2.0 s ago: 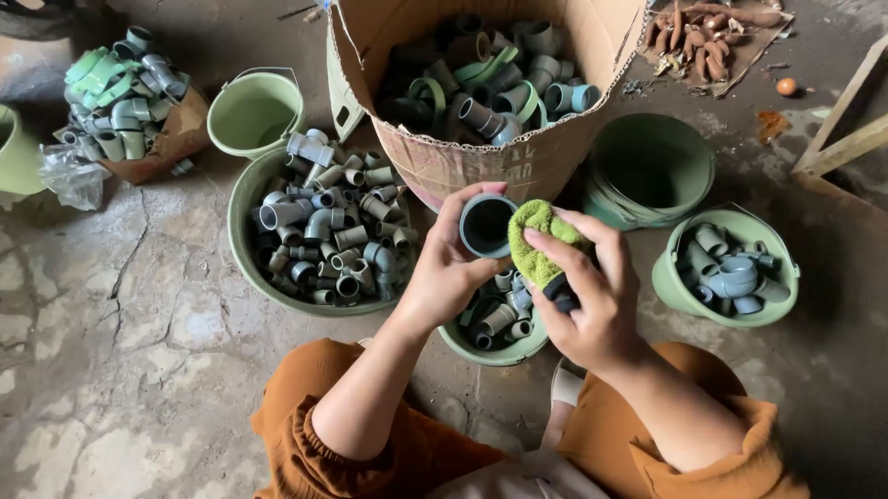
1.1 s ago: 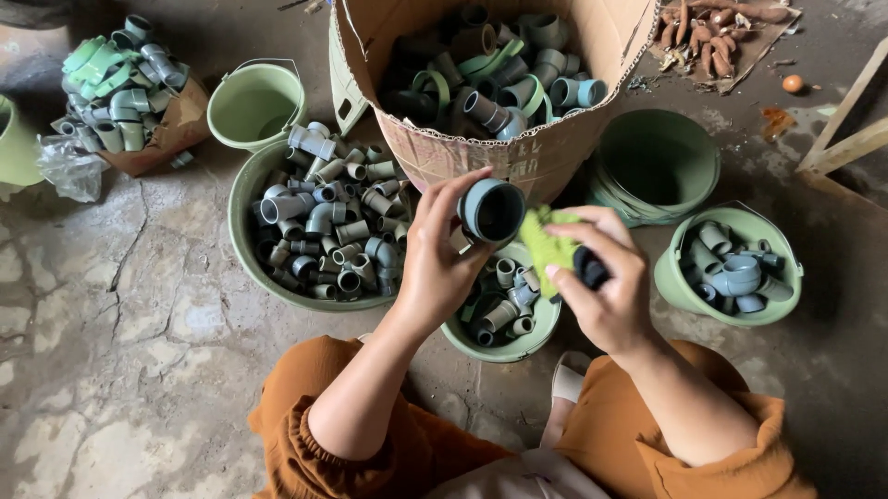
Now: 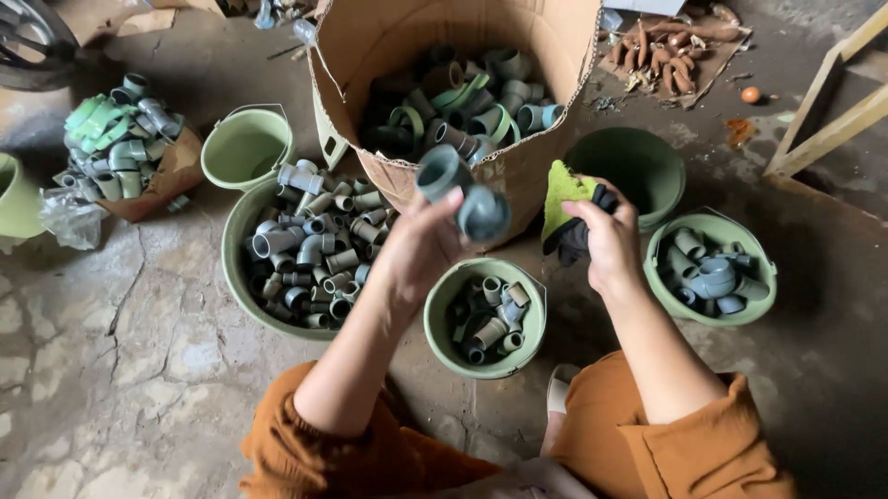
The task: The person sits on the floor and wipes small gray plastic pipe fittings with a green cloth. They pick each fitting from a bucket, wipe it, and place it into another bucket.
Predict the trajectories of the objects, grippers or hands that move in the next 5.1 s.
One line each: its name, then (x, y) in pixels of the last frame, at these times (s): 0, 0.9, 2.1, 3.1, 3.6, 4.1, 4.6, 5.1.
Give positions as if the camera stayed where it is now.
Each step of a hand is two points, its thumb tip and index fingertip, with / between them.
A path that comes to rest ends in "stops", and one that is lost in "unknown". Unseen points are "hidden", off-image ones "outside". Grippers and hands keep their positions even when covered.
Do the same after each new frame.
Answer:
green and black cloth: (570, 211) (618, 187) (598, 193) (470, 259) (482, 263) (499, 253) (512, 250) (517, 244)
large blue-gray elbow fitting: (463, 191) (538, 86) stops
gray-green straight pipe adapter: (487, 334) (487, 334) (529, 242) (425, 238) (439, 238) (452, 246) (465, 247) (470, 240)
left hand: (459, 191)/(458, 162) (579, 158)/(578, 195) (527, 267)/(537, 255) (421, 238)/(432, 214) (430, 241)/(448, 216) (469, 243)/(440, 232) (447, 232)/(449, 233) (473, 242)/(457, 225)
right hand: (567, 201)/(580, 176) (616, 183)/(620, 167) (593, 186)/(614, 178) (468, 279)/(457, 251) (477, 286)/(465, 252) (483, 256)/(484, 226) (500, 248)/(506, 221) (509, 239)/(517, 210)

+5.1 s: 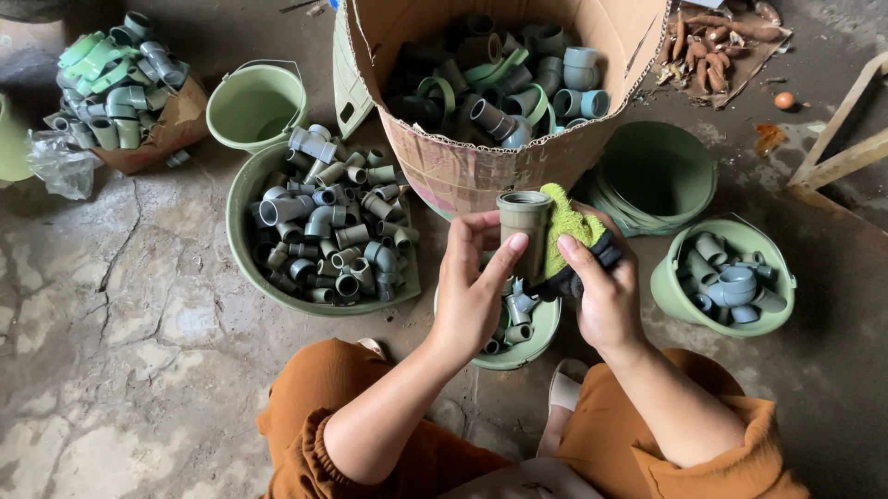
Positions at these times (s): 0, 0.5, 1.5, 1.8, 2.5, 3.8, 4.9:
green and black cloth: (569, 241) (572, 236) (558, 243) (535, 257) (498, 259) (597, 218) (665, 187)
gray-green straight pipe adapter: (523, 233) (524, 228) (505, 237) (485, 219) (450, 213) (469, 213) (517, 39)
left hand: (526, 236)/(503, 214) (525, 233)/(508, 209) (537, 253)/(506, 215) (479, 204)/(473, 177) (434, 193)/(459, 208) (502, 229)/(474, 189) outside/(507, 7)
right hand: (561, 235)/(571, 203) (564, 234)/(570, 205) (547, 254)/(555, 218) (509, 268)/(510, 241) (515, 285)/(493, 265) (597, 236)/(591, 203) (667, 171)/(670, 146)

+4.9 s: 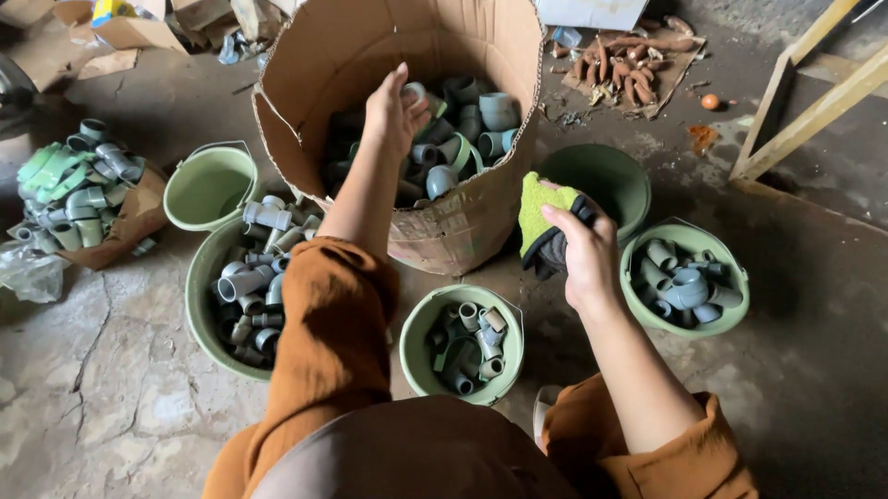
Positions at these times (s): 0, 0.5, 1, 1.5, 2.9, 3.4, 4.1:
green and black cloth: (551, 222) (546, 224) (539, 225) (540, 231) (427, 298) (446, 298) (449, 295)
gray-green straight pipe adapter: (420, 100) (389, 174) stops
small beige-gray pipe fitting: (494, 320) (494, 320) (491, 307) (488, 293) (368, 282) (402, 284) (412, 285)
left hand: (404, 69)/(408, 73) (477, 356)/(491, 354) (482, 331)/(476, 309) (489, 290)/(480, 294) (358, 282)/(351, 248) (394, 288)/(378, 257) (405, 291)/(402, 282)
right hand: (546, 208)/(548, 184) (529, 200)/(555, 204) (535, 212)/(538, 204) (518, 212)/(532, 197) (431, 314)/(417, 288) (437, 305)/(436, 270) (442, 296)/(443, 267)

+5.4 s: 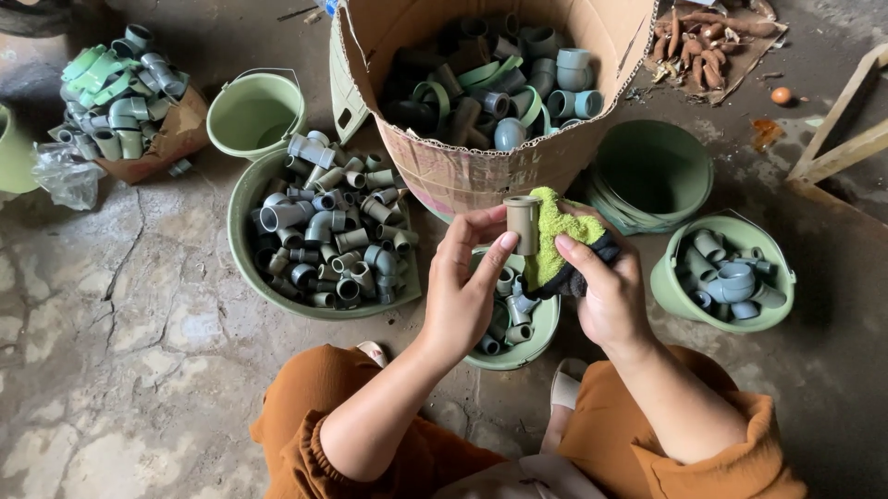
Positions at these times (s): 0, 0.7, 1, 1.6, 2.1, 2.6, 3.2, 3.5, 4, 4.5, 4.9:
green and black cloth: (563, 243) (561, 246) (546, 243) (541, 255) (517, 253) (563, 232) (529, 263) (539, 267) (570, 225) (626, 188) (646, 184)
small beige-gray pipe fitting: (522, 225) (526, 226) (511, 232) (498, 241) (482, 222) (500, 232) (495, 226) (496, 237) (497, 253) (510, 57) hidden
left hand: (517, 235)/(508, 206) (534, 244)/(514, 209) (531, 249)/(509, 217) (495, 229)/(498, 238) (484, 209)/(487, 237) (517, 247)/(501, 206) (505, 240)/(502, 203) (511, 248)/(513, 216) (490, 223)/(501, 235) (504, 38)/(520, 42) (600, 228)/(604, 247)
right hand: (551, 237)/(556, 207) (544, 237)/(543, 214) (526, 259)/(534, 228) (533, 260)/(528, 228) (521, 273)/(503, 245) (558, 244)/(559, 210) (546, 285)/(508, 264) (552, 283)/(522, 263) (564, 220)/(568, 194) (625, 171)/(626, 169) (657, 168)/(672, 177)

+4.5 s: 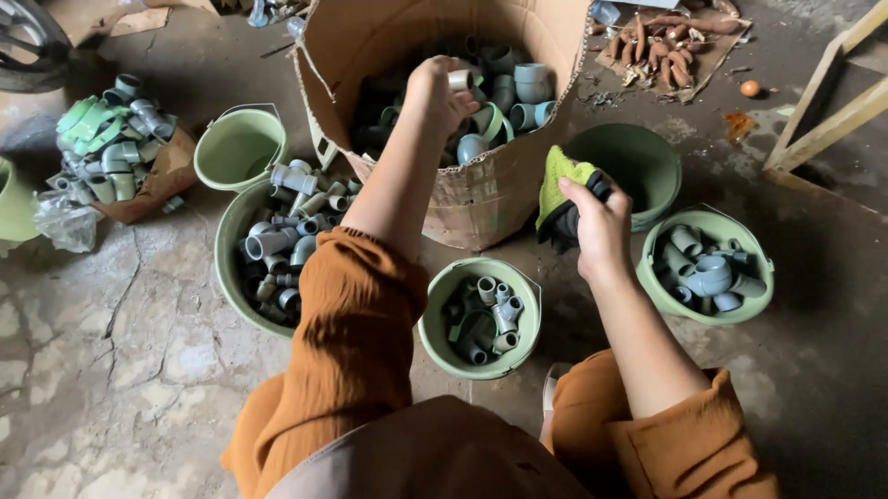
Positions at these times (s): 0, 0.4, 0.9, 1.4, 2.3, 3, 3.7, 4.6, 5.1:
green and black cloth: (568, 195) (589, 190) (585, 189) (587, 190) (486, 237) (441, 272) (446, 272) (461, 265) (463, 260)
blue-gray threaded pipe adapter: (472, 349) (472, 349) hidden hidden (457, 262) (408, 253) (403, 253) (425, 257) (425, 253)
left hand: (451, 63)/(467, 66) (543, 236)/(550, 254) (479, 361)/(480, 352) (478, 335)/(467, 338) (446, 250)/(462, 246) (398, 255)/(418, 240) (375, 238)/(417, 223) (401, 251)/(422, 243) (432, 258)/(415, 233)
right hand: (564, 180)/(567, 178) (594, 174)/(614, 181) (583, 171)/(611, 181) (584, 172)/(610, 181) (479, 244)/(486, 215) (448, 291)/(427, 261) (446, 298)/(433, 264) (444, 273)/(450, 244) (450, 264)/(451, 238)

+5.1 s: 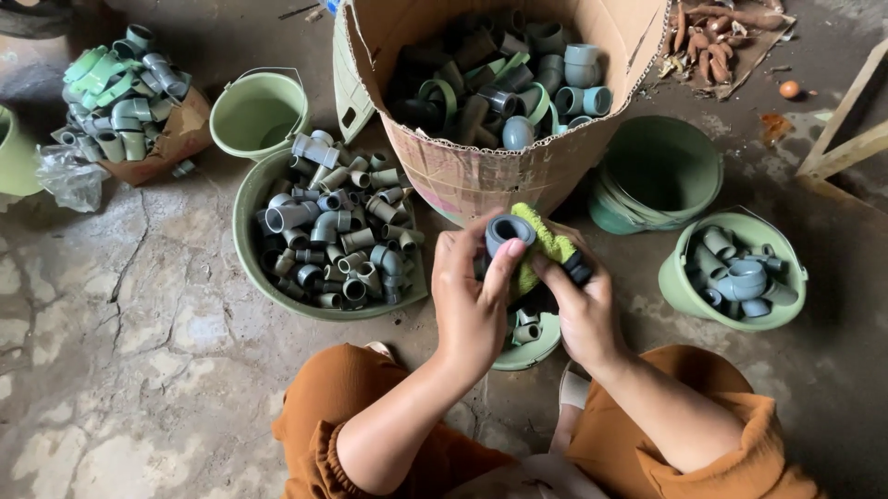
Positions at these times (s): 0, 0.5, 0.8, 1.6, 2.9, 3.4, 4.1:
green and black cloth: (544, 249) (557, 244) (553, 248) (542, 290) (564, 232) (631, 193) (674, 184)
blue-gray threaded pipe adapter: (508, 240) (516, 232) (510, 239) (510, 244) (479, 218) (516, 93) hidden
left hand: (518, 246)/(495, 217) (530, 241)/(491, 208) (542, 258)/(499, 226) (539, 265)/(508, 213) (511, 242)/(475, 195) (524, 72)/(509, 69) (568, 3)/(597, 47)
right hand: (531, 253)/(531, 225) (545, 246)/(551, 214) (537, 256)/(542, 224) (540, 242)/(537, 244) (571, 252)/(552, 229) (628, 185)/(629, 158) (678, 171)/(675, 143)

